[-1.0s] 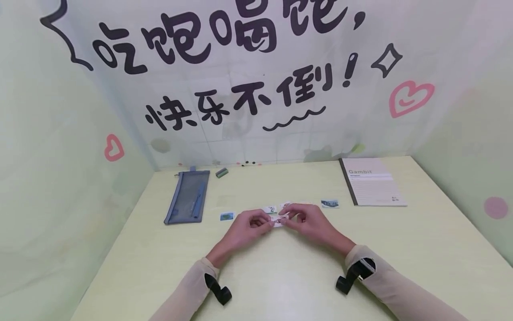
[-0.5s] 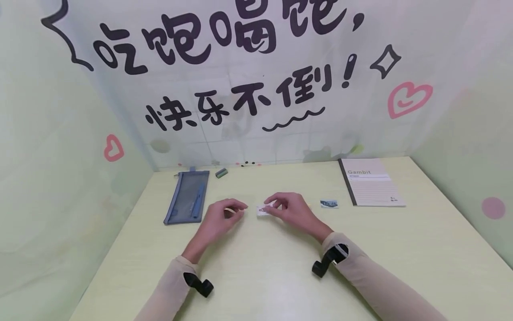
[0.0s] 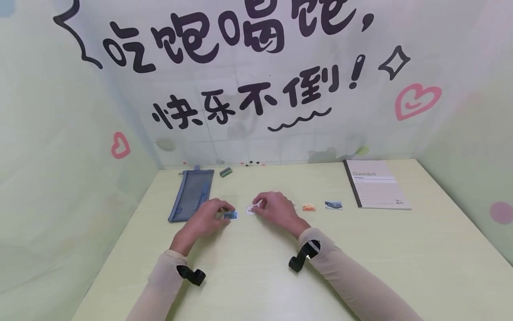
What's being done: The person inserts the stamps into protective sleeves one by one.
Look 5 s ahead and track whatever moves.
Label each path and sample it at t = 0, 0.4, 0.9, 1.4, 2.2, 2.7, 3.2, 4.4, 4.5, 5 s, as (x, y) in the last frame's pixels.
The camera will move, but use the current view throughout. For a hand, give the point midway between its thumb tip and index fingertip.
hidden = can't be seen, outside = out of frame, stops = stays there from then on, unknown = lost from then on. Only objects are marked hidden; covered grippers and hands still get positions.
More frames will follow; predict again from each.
blue stamp: (230, 215) (231, 215) (228, 213) (228, 213) (230, 215) (239, 216) (267, 219) (283, 214) stops
clear plastic sleeve: (230, 199) (230, 199) (230, 199) (230, 199) (233, 201) (251, 199) (279, 212) (297, 217) stops
left hand: (231, 217) (232, 217) (229, 213) (230, 213) (232, 215) (241, 216) (268, 219) (283, 216) stops
right hand: (254, 209) (253, 211) (250, 210) (237, 199) (240, 201) (257, 199) (284, 212) (303, 221) stops

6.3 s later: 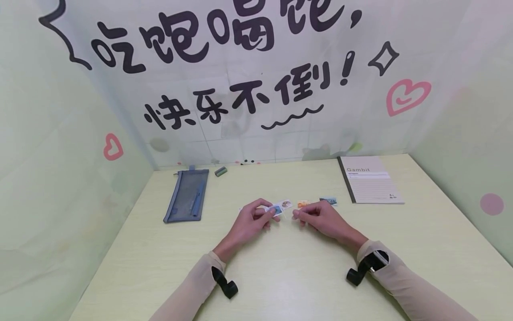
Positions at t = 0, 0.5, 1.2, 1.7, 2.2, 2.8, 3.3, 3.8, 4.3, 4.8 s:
blue stamp: (276, 210) (278, 213) (280, 219) (283, 220) (285, 218) (286, 217) (285, 217) (287, 220) stops
left hand: (276, 211) (278, 215) (281, 220) stops

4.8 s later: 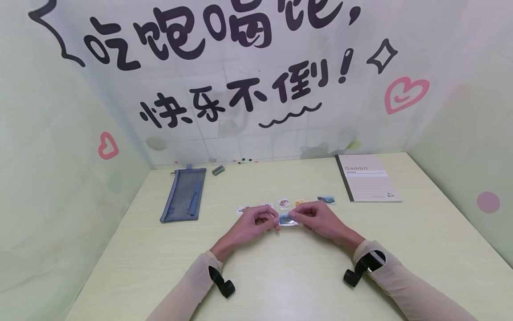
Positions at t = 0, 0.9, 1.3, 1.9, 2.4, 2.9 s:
blue stamp: (287, 219) (288, 221) (287, 221) (282, 218) (260, 211) (229, 206)
clear plastic sleeve: (289, 218) (288, 221) (288, 220) (283, 217) (260, 210) (229, 206)
left hand: (280, 222) (281, 223) (281, 222) (278, 219) (254, 211) (224, 205)
right hand: (292, 217) (292, 220) (291, 219) (289, 214) (267, 208) (236, 206)

